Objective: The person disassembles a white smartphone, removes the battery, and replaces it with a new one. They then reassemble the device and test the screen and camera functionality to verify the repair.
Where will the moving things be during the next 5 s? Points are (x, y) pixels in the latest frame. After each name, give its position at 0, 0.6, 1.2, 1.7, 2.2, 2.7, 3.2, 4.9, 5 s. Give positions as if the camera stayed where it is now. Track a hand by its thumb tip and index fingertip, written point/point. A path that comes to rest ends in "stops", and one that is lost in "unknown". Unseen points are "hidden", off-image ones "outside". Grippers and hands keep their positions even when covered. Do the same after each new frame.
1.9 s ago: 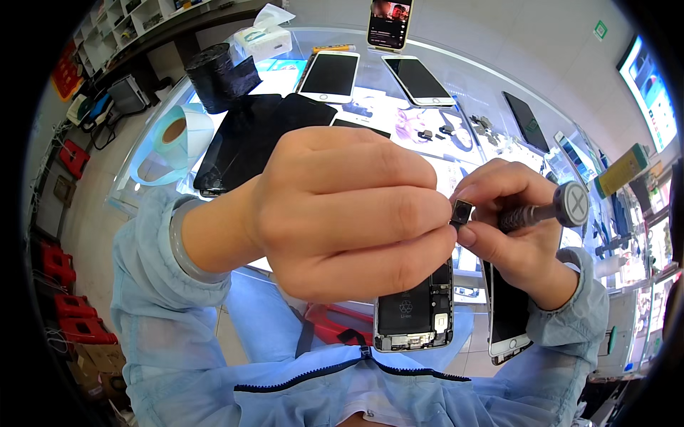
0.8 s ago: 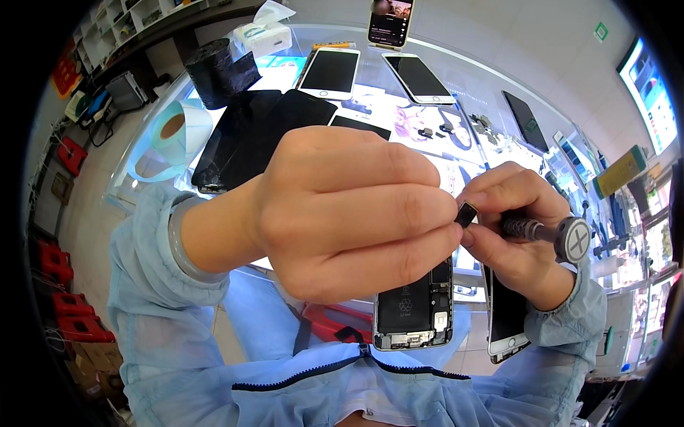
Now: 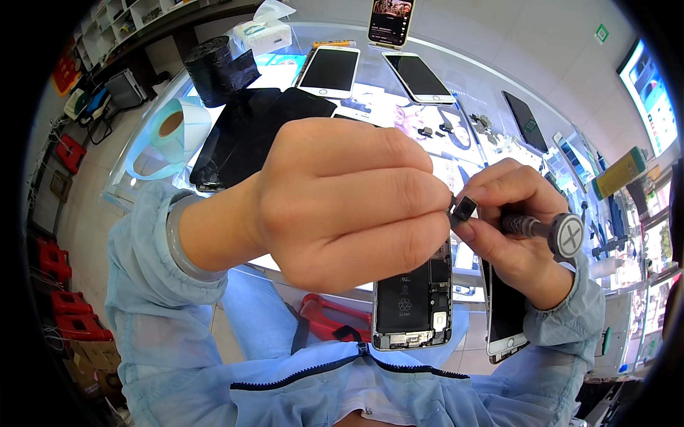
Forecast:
small black camera module: (464, 209) (441, 163) (452, 171) (446, 182) (436, 192) hidden hidden hidden hidden
metal precision screwdriver: (534, 227) (528, 210) (506, 221) (495, 180) (469, 193) (469, 189) (482, 237) (477, 234) (477, 234)
left hand: (416, 214)/(433, 210) (429, 163)/(425, 160) (444, 178)/(435, 174) (437, 165)/(435, 150) (408, 202)/(425, 181) (406, 213)/(426, 191) (396, 229)/(430, 203) (401, 224)/(434, 200) (401, 225)/(434, 200)
right hand: (448, 237)/(469, 202) (472, 184)/(484, 170) (467, 185)/(475, 176) (461, 192)/(465, 178) (453, 200)/(456, 190) (455, 196)/(457, 184) (463, 228)/(460, 207) (456, 228)/(451, 199) (455, 228)/(451, 199)

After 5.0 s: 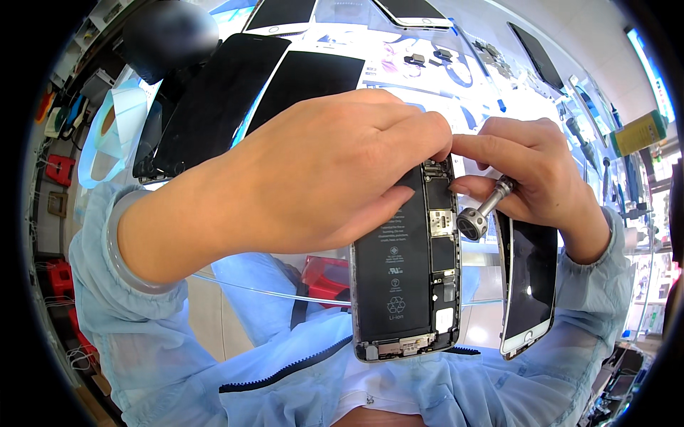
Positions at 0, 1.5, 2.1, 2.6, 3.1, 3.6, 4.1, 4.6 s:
metal precision screwdriver: (493, 200) (491, 200) (517, 173) (508, 170) (512, 164) (520, 137) (519, 139) (492, 125)
white phone screen assembly: (310, 83) (310, 83) (310, 83) (310, 83) (310, 83) (295, 122) (303, 128) (298, 81)
left hand: (386, 190)/(431, 155) (386, 191)/(422, 158) (386, 170)/(420, 153) (388, 171)/(432, 159) (372, 158)/(427, 148) (260, 193)/(338, 42) (260, 207)/(339, 64) (266, 125)/(312, 83)
right hand: (462, 190)/(456, 150) (463, 191)/(458, 163) (482, 156)/(477, 139) (492, 146)/(474, 124) (506, 146)/(483, 118) (507, 131)/(501, 109) (514, 149)/(511, 125) (507, 138)/(509, 119)

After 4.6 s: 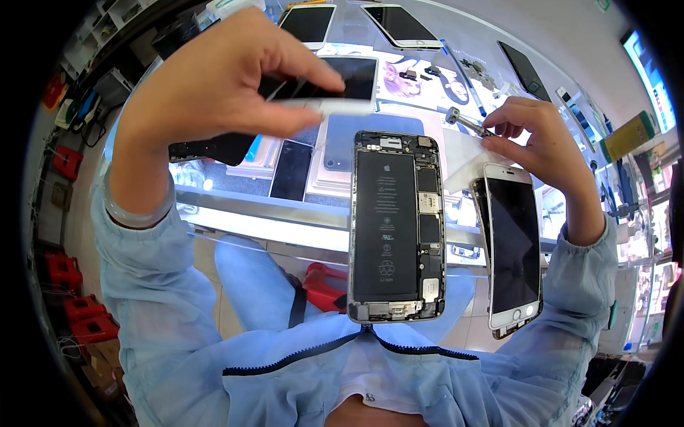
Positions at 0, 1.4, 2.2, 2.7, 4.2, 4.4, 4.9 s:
white phone screen assembly: (317, 84) (453, 48) (457, 48) (454, 46) (455, 47) (460, 50) (454, 48)
left hand: (292, 114)/(328, 85) (386, 124)/(380, 115) (383, 121)/(370, 116) (389, 118)/(376, 112) (385, 121)/(380, 116) stops
right hand: (490, 139)/(492, 123) (449, 115)/(442, 97) (456, 160)/(451, 151) (458, 162)/(443, 152) (461, 159)/(435, 152) stops

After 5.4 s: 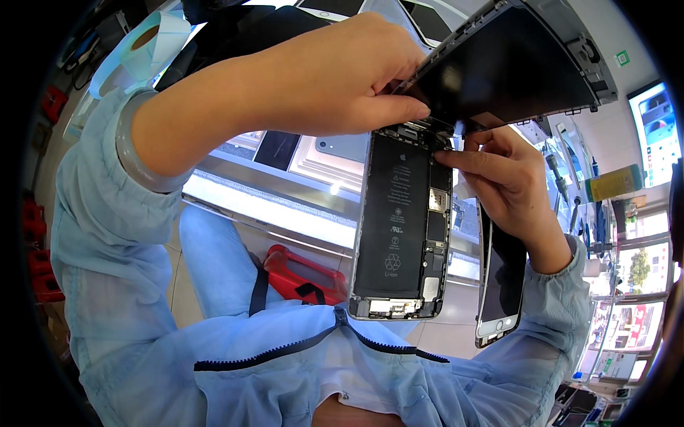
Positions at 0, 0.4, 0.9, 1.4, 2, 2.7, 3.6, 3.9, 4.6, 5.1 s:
left hand: (415, 114)/(407, 102) (412, 111)/(400, 102) (405, 109)/(395, 100) (411, 112)/(393, 102) (410, 109)/(393, 101) (413, 116)/(399, 109) (415, 114)/(402, 108) (418, 113)/(403, 109) (415, 118)/(404, 105) (412, 121)/(413, 111)
right hand: (470, 172)/(449, 158) (471, 176)/(445, 162) (469, 174)/(441, 159) (477, 176)/(458, 162) (474, 173)/(459, 165) (459, 176)/(448, 158) (461, 182)/(446, 156) (461, 179)/(448, 158) (465, 184)/(453, 159) (458, 186)/(450, 160)

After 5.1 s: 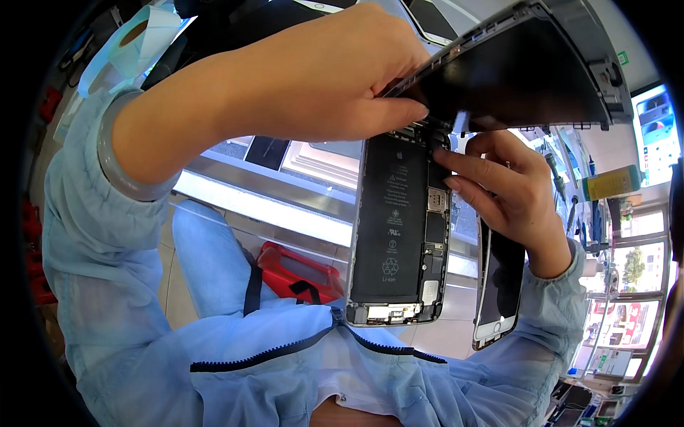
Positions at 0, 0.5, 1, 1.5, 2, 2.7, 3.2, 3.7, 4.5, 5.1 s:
smartphone body with battery: (401, 221) (401, 221) (401, 221) (401, 221) (401, 221) (401, 221) (401, 221) (401, 221) (404, 229) (396, 251)
white phone screen assembly: (513, 74) (511, 67) (501, 56) (500, 66) (495, 70) (506, 73) (511, 73) (511, 111) (405, 234) (397, 264)
left hand: (411, 117)/(412, 107) (410, 112)/(400, 102) (411, 108)/(397, 101) (406, 109)/(390, 100) (413, 111)/(406, 98) (426, 113)/(379, 108) (430, 111)/(351, 93) (398, 125)/(405, 113) (399, 198)/(421, 109) (447, 169)/(422, 129)
right hand: (457, 186)/(449, 159) (454, 181)/(446, 158) (457, 183)/(444, 164) (452, 185)/(446, 164) (464, 250)/(453, 238) (442, 285)/(444, 247) (447, 285)/(443, 249) (545, 203)/(573, 165) (409, 331)/(435, 296) (339, 330)/(407, 293)

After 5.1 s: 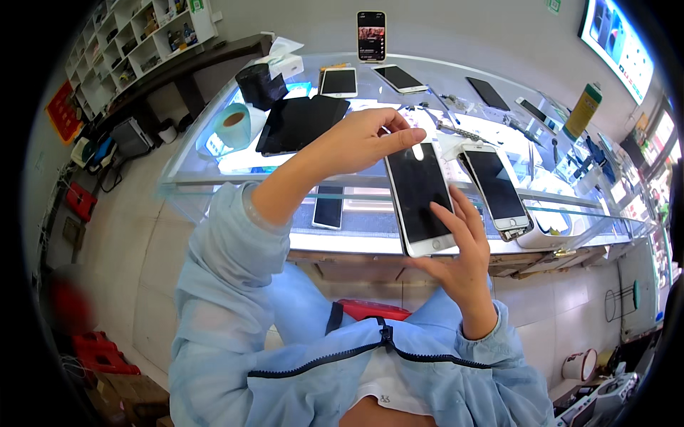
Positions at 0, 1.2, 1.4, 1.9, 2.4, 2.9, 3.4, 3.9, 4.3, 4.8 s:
smartphone body with battery: (422, 197) (385, 280) (389, 285) (388, 284) (391, 282) (393, 283) (392, 285) (392, 286) (392, 285) (384, 283)
white phone screen assembly: (421, 194) (387, 277) (391, 283) (390, 282) (392, 281) (393, 282) (391, 283) (392, 284) (392, 284) (384, 281)
left hand: (417, 136)/(407, 133) (341, 236)/(406, 245) (348, 238)/(418, 250) (344, 240)/(413, 247) (349, 237)/(416, 247) (351, 237)/(417, 247) (348, 238)/(415, 247) (350, 239)/(415, 248) (350, 236)/(414, 246) (330, 226)/(411, 237)
right hand: (408, 260)/(433, 208) (395, 331)/(418, 282) (412, 310)/(432, 251) (402, 301)/(419, 248) (403, 298)/(418, 246) (404, 298)/(419, 248) (402, 301)/(419, 250) (402, 302)/(419, 251) (398, 309)/(419, 250) (395, 336)/(401, 288)

